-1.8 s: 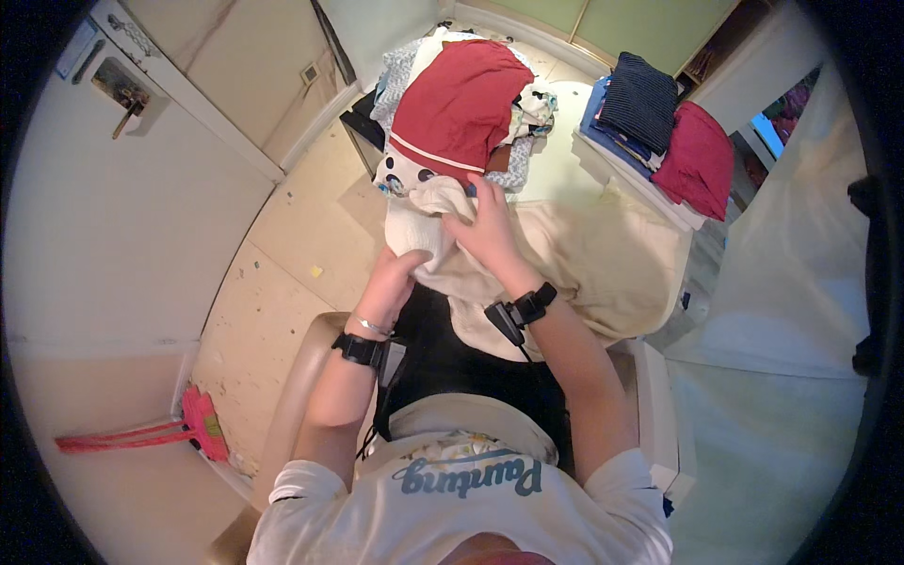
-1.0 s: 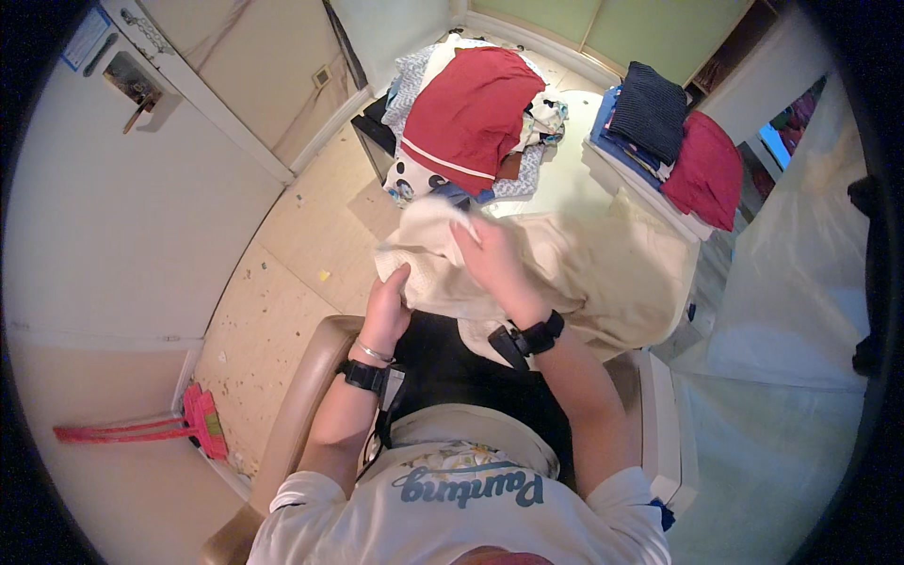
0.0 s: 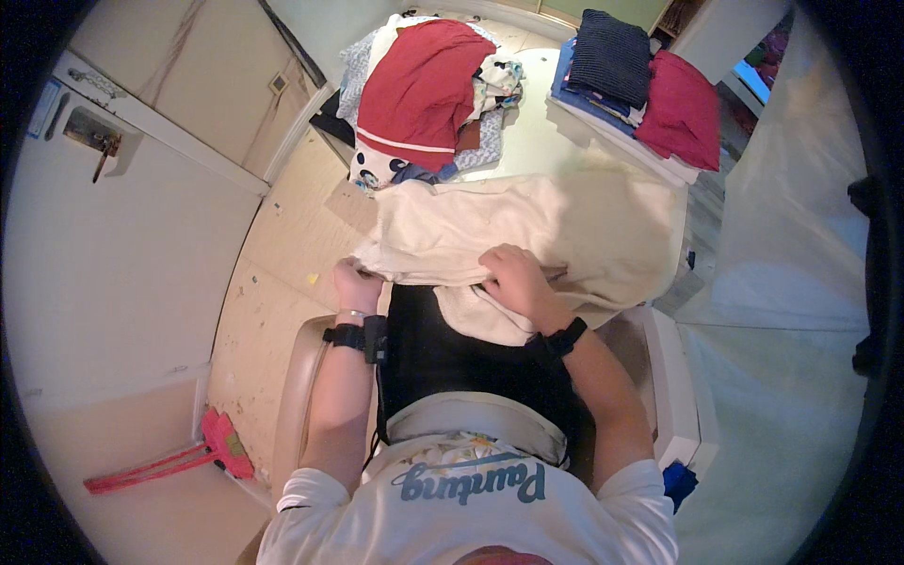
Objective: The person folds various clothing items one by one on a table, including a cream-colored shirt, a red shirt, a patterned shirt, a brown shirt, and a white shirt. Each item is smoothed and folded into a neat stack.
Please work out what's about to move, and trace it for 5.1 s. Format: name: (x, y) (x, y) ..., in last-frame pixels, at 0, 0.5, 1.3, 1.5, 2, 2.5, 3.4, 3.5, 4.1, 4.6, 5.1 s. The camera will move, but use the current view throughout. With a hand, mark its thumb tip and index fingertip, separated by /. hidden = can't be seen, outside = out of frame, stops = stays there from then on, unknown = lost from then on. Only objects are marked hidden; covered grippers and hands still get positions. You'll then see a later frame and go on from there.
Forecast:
cream-colored garment: (516, 229) (512, 234) (530, 235) (526, 233) (523, 233) (520, 226) (526, 229) (526, 224) (514, 191) (512, 189) (470, 186)
left hand: (360, 257)/(363, 244) (423, 277)/(420, 264) (434, 272)/(438, 257) (412, 244)/(412, 237) (406, 277)/(407, 264) (387, 266)/(388, 249) (432, 225)/(436, 215) (433, 215)/(435, 206) (482, 172)/(483, 138) (414, 127)/(383, 114) (369, 156)/(368, 154)
right hand: (492, 278)/(486, 268) (527, 249)/(528, 247) (544, 254)/(541, 248) (550, 246)/(546, 239) (521, 281)/(516, 279) (534, 253)/(530, 247) (568, 183)/(568, 177) (585, 184)/(587, 178) (526, 212)/(532, 176) (521, 201)/(531, 175) (454, 118)/(455, 107)

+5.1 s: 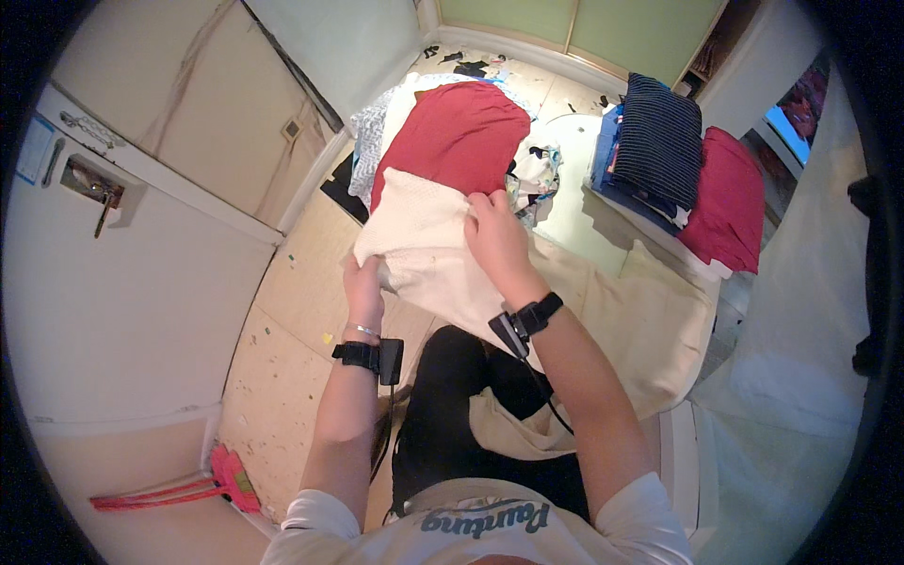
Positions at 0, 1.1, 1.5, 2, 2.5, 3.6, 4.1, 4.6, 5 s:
cream-colored garment: (487, 290) (579, 319) (564, 314) (572, 341) (557, 297) (560, 307) (555, 334) (569, 305) (550, 297)
left hand: (375, 249)/(375, 241) (535, 449)/(540, 423) (498, 441)/(503, 423) (435, 296)/(433, 281) (505, 310)/(496, 290) (493, 441)/(486, 436) (414, 293)/(409, 279) (528, 302)/(524, 277) (496, 259)/(484, 255)
right hand: (471, 214)/(472, 198) (580, 426)/(577, 415) (587, 401)/(582, 393) (622, 354)/(626, 352) (582, 357)/(591, 330) (588, 415)/(584, 411) (634, 366)/(630, 354) (615, 323)/(625, 308) (559, 357)/(564, 342)

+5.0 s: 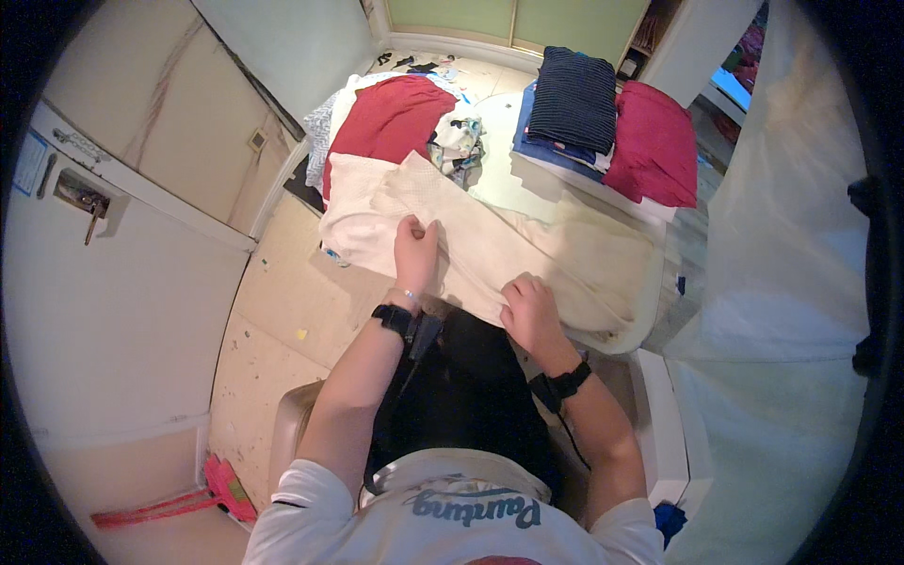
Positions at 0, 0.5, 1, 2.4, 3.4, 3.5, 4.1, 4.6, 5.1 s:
cream-colored garment: (487, 254) (486, 247) (489, 254) (454, 227) (468, 242) (505, 249) (521, 266) stops
left hand: (434, 226)/(424, 224) (410, 237)/(398, 242) (472, 296)/(464, 268) (424, 261)/(432, 255) (456, 273)/(419, 252) (491, 290)/(458, 262) (443, 288)/(451, 280) (441, 268)/(438, 254) (444, 284)/(451, 276)
right hand: (503, 309)/(506, 294) (492, 323)/(494, 288) (500, 322)/(501, 299) (457, 283)/(464, 259) (556, 269)/(577, 245) (598, 275)/(616, 254) (502, 311)/(510, 277) (503, 293)/(518, 264) (475, 295)/(491, 264)

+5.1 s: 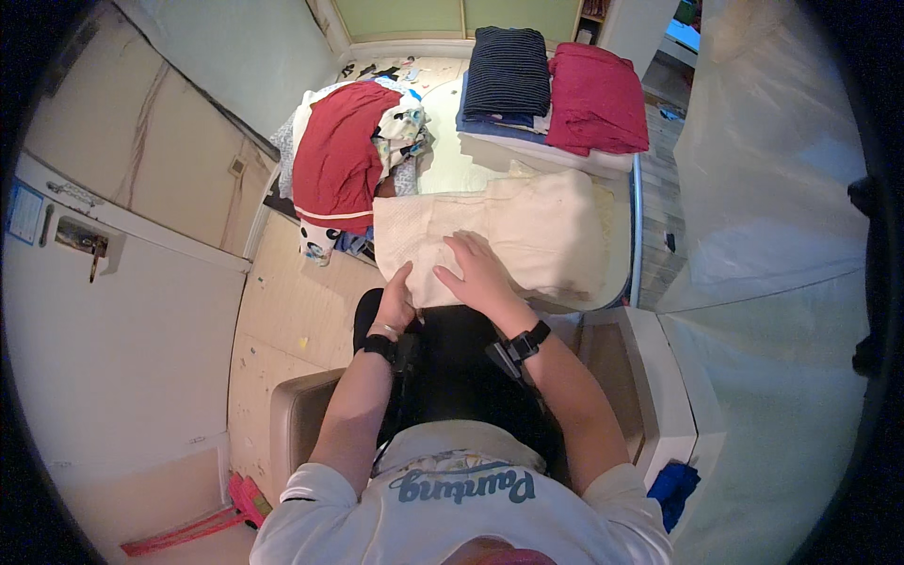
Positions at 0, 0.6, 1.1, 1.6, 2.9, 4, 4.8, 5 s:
cream-colored garment: (487, 237) (515, 193) (548, 230) (548, 239) (625, 164) (560, 222) (572, 226) (572, 226)
left hand: (413, 265)/(422, 259) (549, 210)/(535, 182) (585, 277)/(589, 242) (565, 261)/(569, 211) (515, 235)/(503, 202) (544, 245)/(546, 206) (383, 187)/(354, 164) (373, 174)/(371, 169)
right hand: (438, 270)/(451, 238) (565, 221)/(538, 209) (589, 259)/(592, 242) (601, 249)/(634, 229) (645, 211)/(668, 192) (561, 248)/(587, 209) (437, 248)/(446, 217) (433, 252)/(441, 222)

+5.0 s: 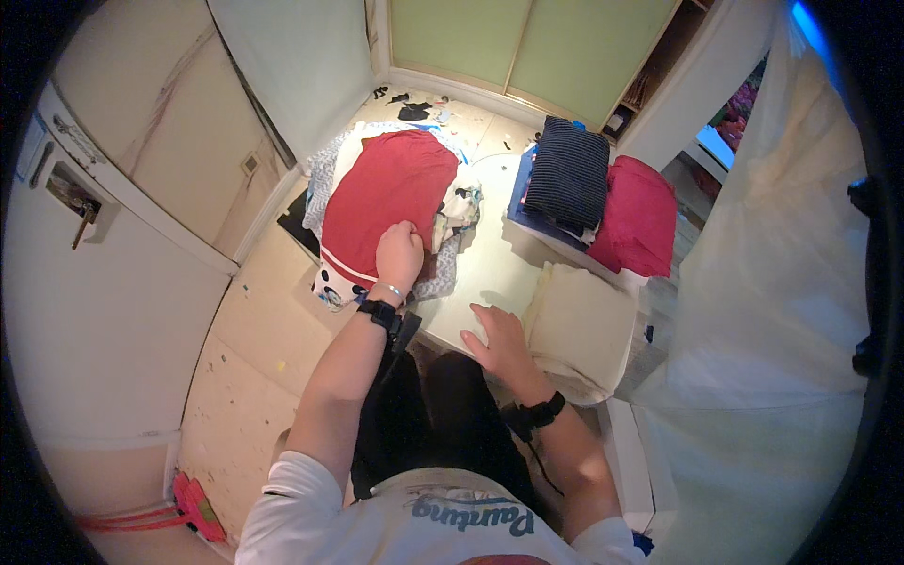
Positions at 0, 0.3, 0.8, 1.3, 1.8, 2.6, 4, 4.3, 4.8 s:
red garment with white stripe: (384, 202) (432, 275) (464, 335) (496, 346) (499, 341) (481, 345) (537, 298) (524, 310) (524, 309)
white polka-dot patterned garment: (336, 284) (346, 264) (380, 286) (507, 405) stops
left hand: (415, 240)/(413, 232) (457, 345)/(460, 342) (433, 307)/(402, 278) (471, 324)/(469, 298) (462, 306)/(481, 310) (491, 371)/(504, 331) (440, 322)/(449, 303) (427, 332)/(419, 311) (432, 274)/(436, 266)
right hand: (464, 336)/(474, 308) (478, 312)/(479, 299) (501, 355)/(499, 331) (525, 335)/(525, 322) (524, 353)/(511, 336) (506, 324)/(504, 308) (619, 329)/(629, 319) (587, 353)/(616, 340) (537, 337)/(534, 313)

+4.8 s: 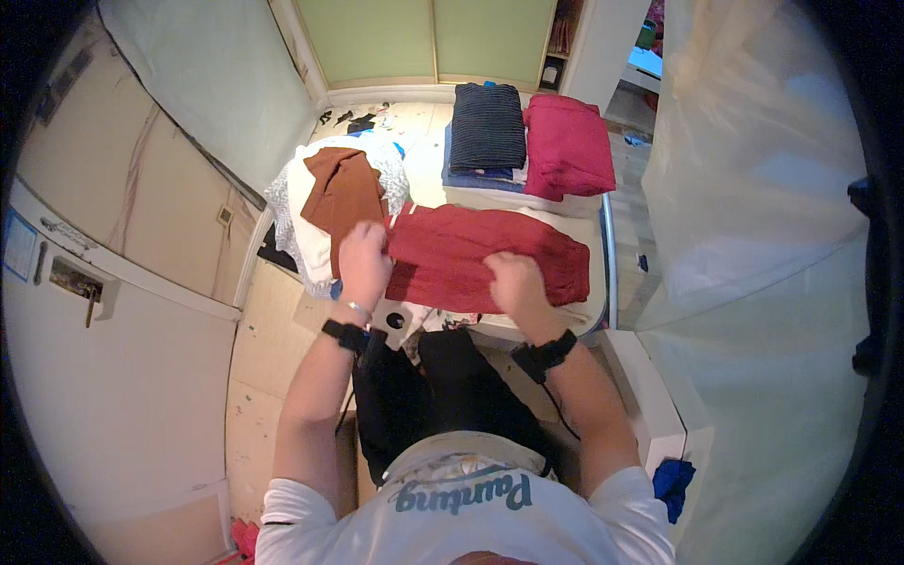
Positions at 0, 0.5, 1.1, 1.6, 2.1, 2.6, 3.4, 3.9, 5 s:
red garment with white stripe: (477, 258) (476, 256) (478, 258) (482, 261) (494, 267) (501, 267) (499, 271) (459, 262) (475, 267)
left hand: (379, 250)/(380, 241) (391, 295)/(387, 277) (375, 276)/(389, 280) (425, 292)/(408, 268) (525, 326)/(530, 288) (540, 305)/(537, 254) (472, 269)/(459, 235) (484, 332)/(478, 302) (503, 273)/(493, 246)
right hand: (495, 280)/(486, 258) (532, 297)/(522, 271) (494, 323)/(497, 292) (569, 272)/(588, 265) (589, 283)/(603, 273) (589, 264)/(591, 263) (575, 280)/(585, 267) (485, 299)/(497, 253) (542, 311)/(551, 278)

